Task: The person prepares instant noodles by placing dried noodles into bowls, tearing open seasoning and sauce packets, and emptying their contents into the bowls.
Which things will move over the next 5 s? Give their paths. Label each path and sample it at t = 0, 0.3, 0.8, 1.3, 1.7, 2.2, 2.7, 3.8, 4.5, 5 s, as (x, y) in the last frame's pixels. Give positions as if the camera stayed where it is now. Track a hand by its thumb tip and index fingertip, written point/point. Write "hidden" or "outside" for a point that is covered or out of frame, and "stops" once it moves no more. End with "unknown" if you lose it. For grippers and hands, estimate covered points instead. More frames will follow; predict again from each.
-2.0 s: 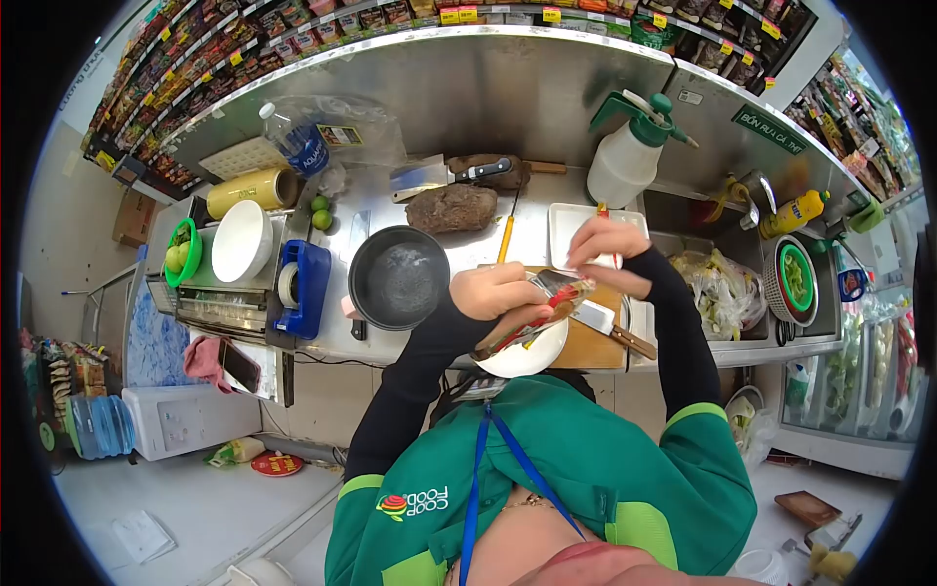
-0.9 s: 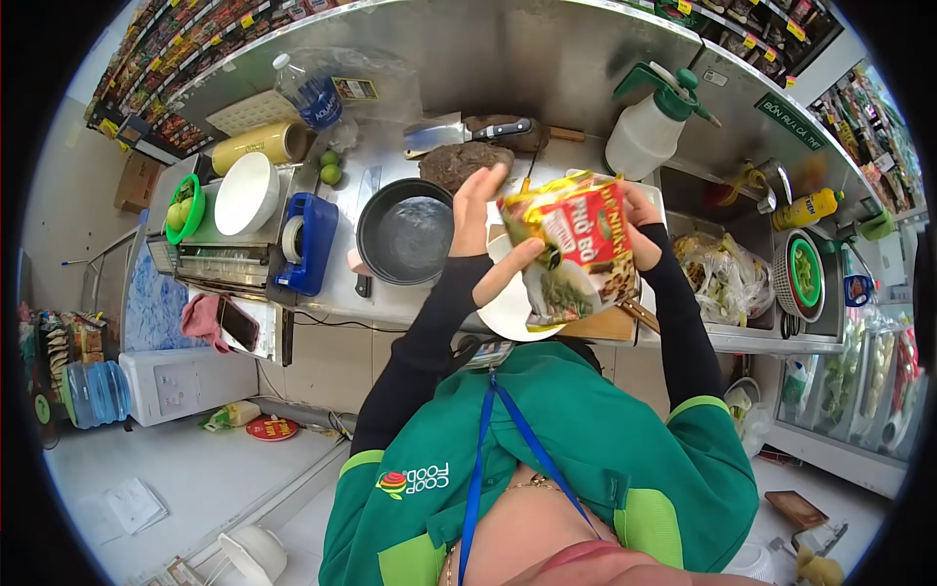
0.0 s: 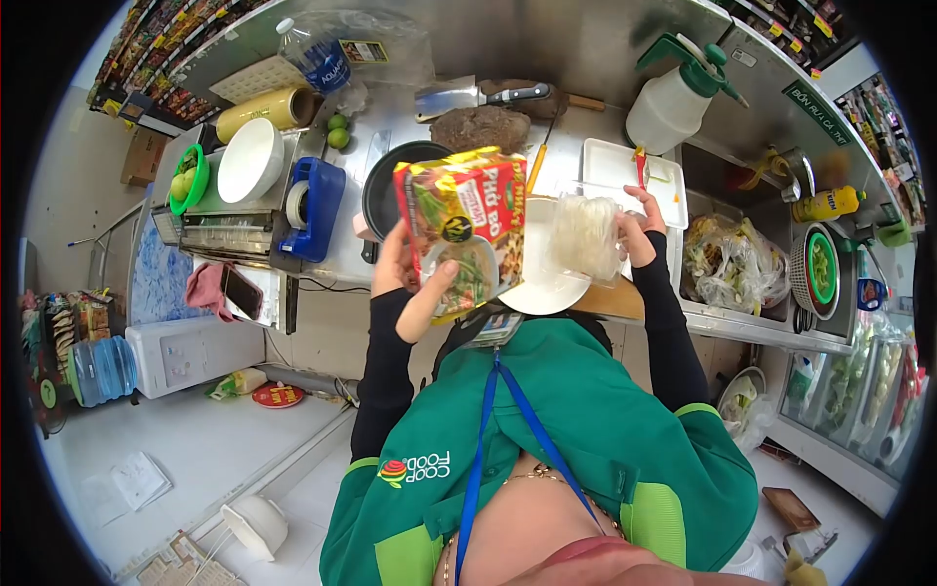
red and yellow pho noodle bag: (463, 229) (454, 231) (414, 226) (505, 216) (516, 224) (542, 240) (592, 257) (759, 252) stops
block of dried white noodles: (586, 237) (528, 254) stops
clear plastic sachet wrapper: (600, 227) (557, 240) (545, 225) (633, 168) (615, 212) (618, 196) hidden hidden hidden hidden
silver and green seasoning powder packet: hidden hidden (545, 262) (545, 262) hidden hidden hidden (546, 260) (542, 278) (549, 287)
left hand: (453, 264)/(415, 213) (450, 274)/(402, 225) (419, 276)/(362, 237) (488, 261)/(451, 199) (502, 248)/(482, 204) (522, 246)/(505, 199) (578, 267)/(561, 214) (524, 296)/(527, 274) (532, 259)/(532, 252) (535, 271)/(535, 267)
right hand: (619, 216)/(625, 189) (562, 254)/(573, 218) (558, 261)/(579, 237) (661, 186)/(664, 168) (631, 195)/(626, 165) (624, 217)/(623, 185) (645, 256)/(648, 210) (556, 271)/(559, 261) (542, 261)/(545, 266) (546, 260)/(549, 271)

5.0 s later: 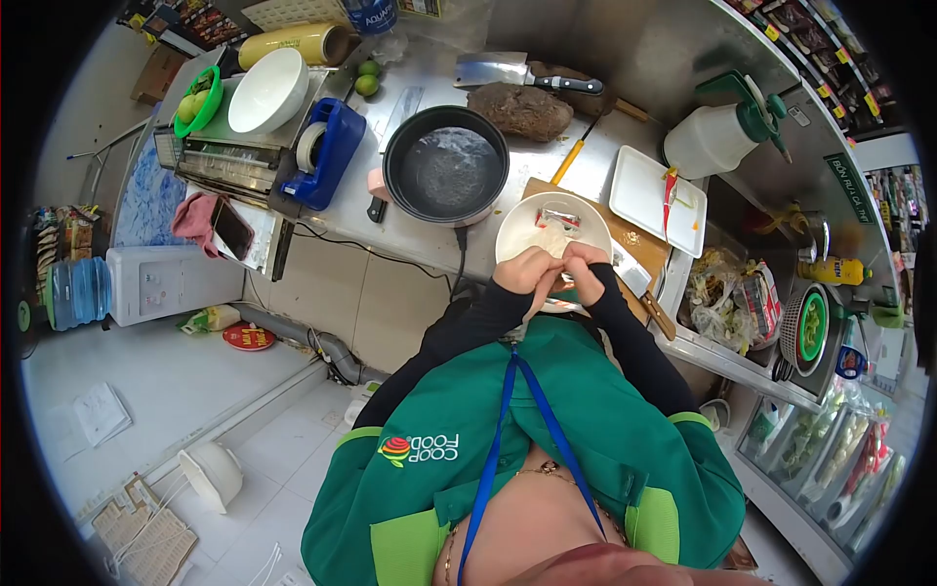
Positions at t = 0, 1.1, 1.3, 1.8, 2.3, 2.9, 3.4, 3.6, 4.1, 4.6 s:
silver and green seasoning powder packet: (564, 289) (549, 274) (550, 271) (550, 267) (551, 249) (562, 256) (584, 262) (586, 255) (696, 235) hidden
left hand: (556, 270)/(557, 266) (530, 260)/(528, 256) (528, 259)/(525, 255) (535, 253)/(530, 244) (545, 266)/(545, 242) (549, 266)/(559, 242) (545, 223)/(542, 229) (548, 229)/(545, 232) (645, 349)/(655, 341) (655, 437)/(656, 425)
right hand: (568, 260)/(567, 272) (576, 247)/(579, 251) (580, 248)/(582, 252) (569, 251)/(576, 250) (561, 252)/(562, 248) (565, 271)/(566, 260) (597, 275)/(600, 271) (597, 271)/(602, 267) (691, 255)/(683, 250) (732, 312)/(733, 323)

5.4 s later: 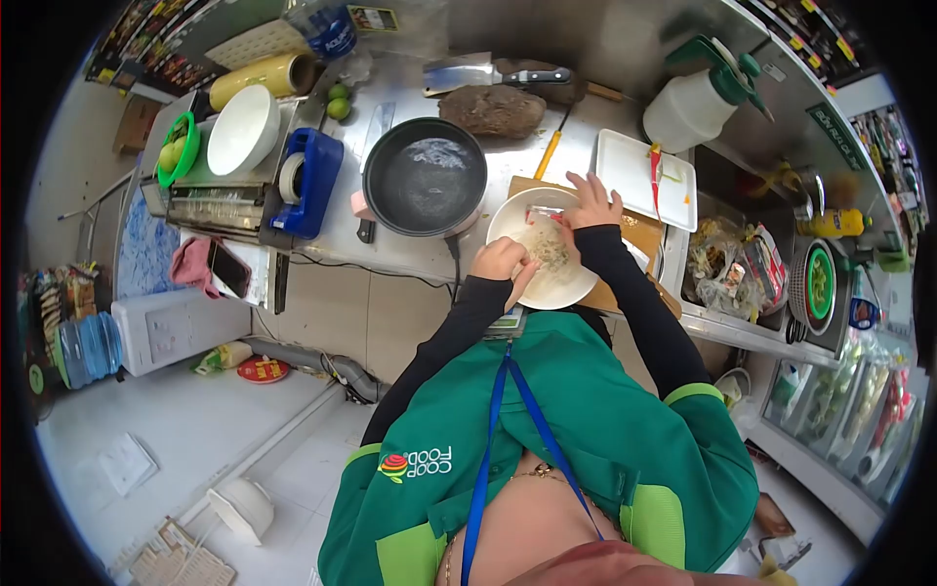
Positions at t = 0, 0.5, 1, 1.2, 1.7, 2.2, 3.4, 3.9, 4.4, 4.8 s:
red, white and green sauce packet: (545, 215) (550, 253) (555, 252) (551, 247) (551, 257) (557, 259) (546, 265) (535, 260) stops
left hand: (534, 266)/(524, 263) (536, 262)/(537, 250) (533, 257)/(535, 248) (529, 258)/(532, 245) (545, 262)/(535, 259) (550, 265)/(545, 263) (539, 252)/(533, 253) (528, 243)/(529, 244) stops
right hand: (571, 227)/(572, 223) (562, 251)/(563, 247) (563, 238)/(562, 242) (568, 247)/(568, 245) (563, 261)/(557, 257) (566, 270)/(568, 269) (583, 223)/(585, 227) (589, 236)/(592, 234) (741, 268)/(742, 273) (707, 247)/(710, 237)

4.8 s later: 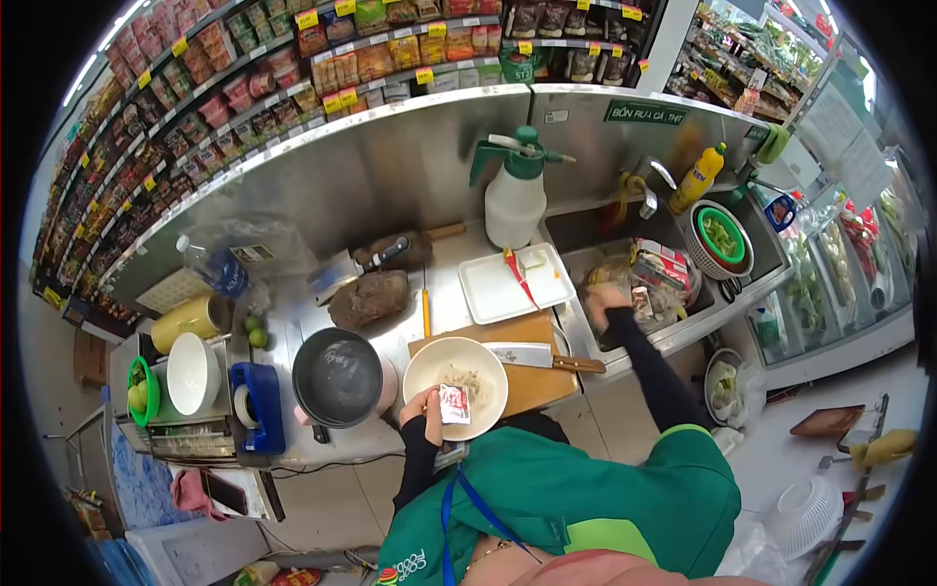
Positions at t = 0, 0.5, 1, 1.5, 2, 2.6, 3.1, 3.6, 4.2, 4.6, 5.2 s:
red, white and green sauce packet: (454, 404) (457, 401) (456, 393) (445, 395) stops
left hand: (434, 392)/(439, 389) (442, 394)/(440, 386) (455, 408)/(450, 395) (444, 404)/(438, 403) (442, 399)/(437, 394) (437, 400)/(436, 391) (439, 399)/(439, 390) (441, 401)/(440, 395) (447, 400)/(439, 389) (452, 403)/(440, 382) (442, 395)/(441, 386)
right hand: (589, 301)/(587, 290) (474, 399)/(465, 398) (467, 392)/(464, 389) (458, 393)/(457, 389) (456, 389)/(451, 389) (454, 393)/(451, 388) (456, 389)/(447, 388) (453, 387)/(446, 388) (450, 385)/(443, 384) (455, 396)/(437, 381) (457, 386)/(451, 385)

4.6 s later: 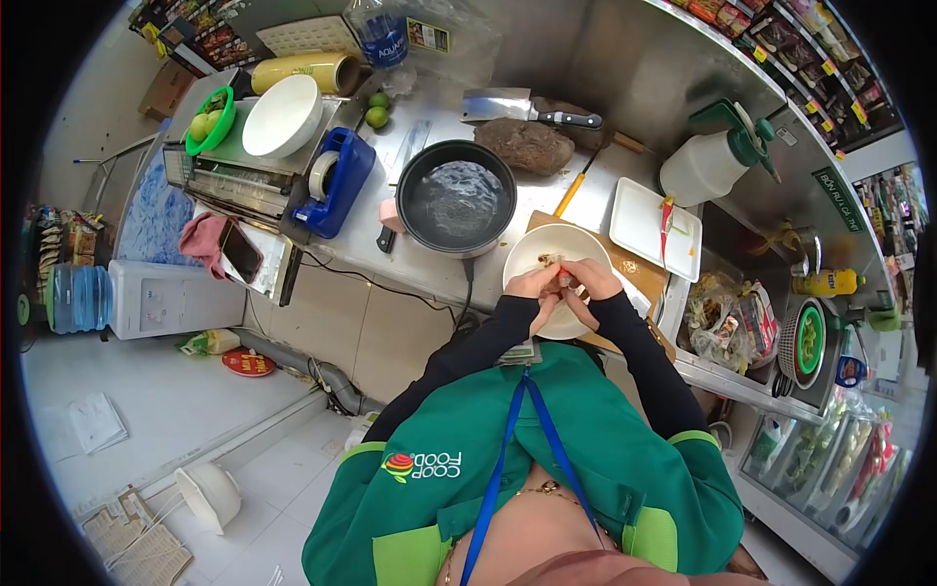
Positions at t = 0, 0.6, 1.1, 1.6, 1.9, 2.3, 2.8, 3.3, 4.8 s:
red, white and green sauce packet: (562, 280) (563, 280) (559, 283) (558, 283) (560, 282) (558, 285) (562, 285) (557, 280) (588, 287)
right hand: (569, 292)/(563, 266) (574, 283)/(572, 279) (572, 283)/(566, 279) (570, 285)/(567, 279) (576, 284)/(567, 276) (572, 286)/(563, 280) (571, 287)/(571, 282) (571, 284)/(567, 279) (610, 293)/(608, 292)

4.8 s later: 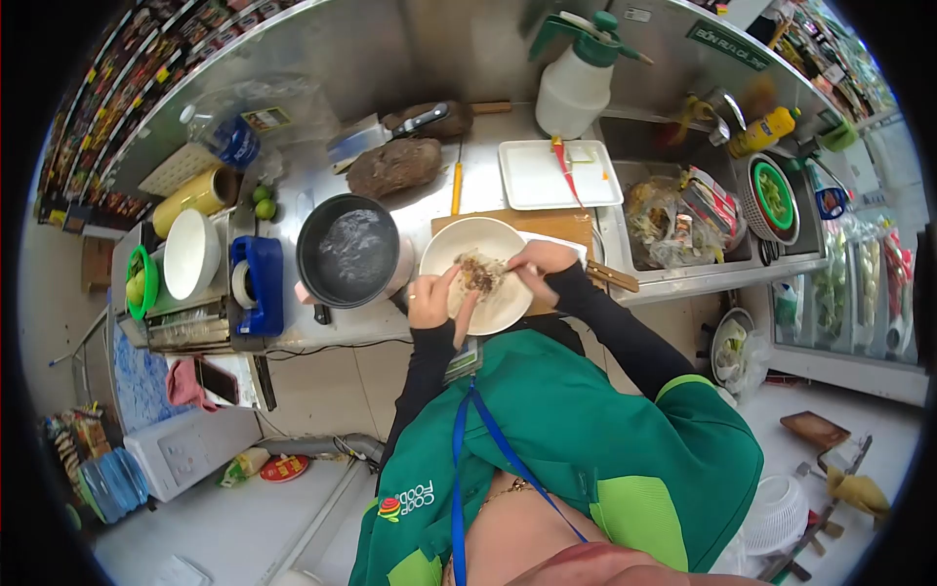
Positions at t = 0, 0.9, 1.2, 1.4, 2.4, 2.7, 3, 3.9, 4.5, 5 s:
left hand: (472, 296)/(455, 267) (461, 304)/(457, 287) (452, 305)/(446, 288) (438, 318)/(420, 297) (298, 323)/(294, 315) (308, 321)/(298, 319) (347, 370)/(335, 364) (370, 512)/(370, 514) (406, 502)/(409, 500) (408, 504)/(411, 503)
right hand: (523, 265)/(519, 265) (651, 223)/(652, 224) (644, 204)/(648, 208) (566, 245)/(566, 245) (525, 272)/(524, 259) (527, 253)/(523, 244) (535, 243)/(540, 224) (259, 386)/(264, 381) (244, 353)/(250, 349) (246, 356)/(254, 352)

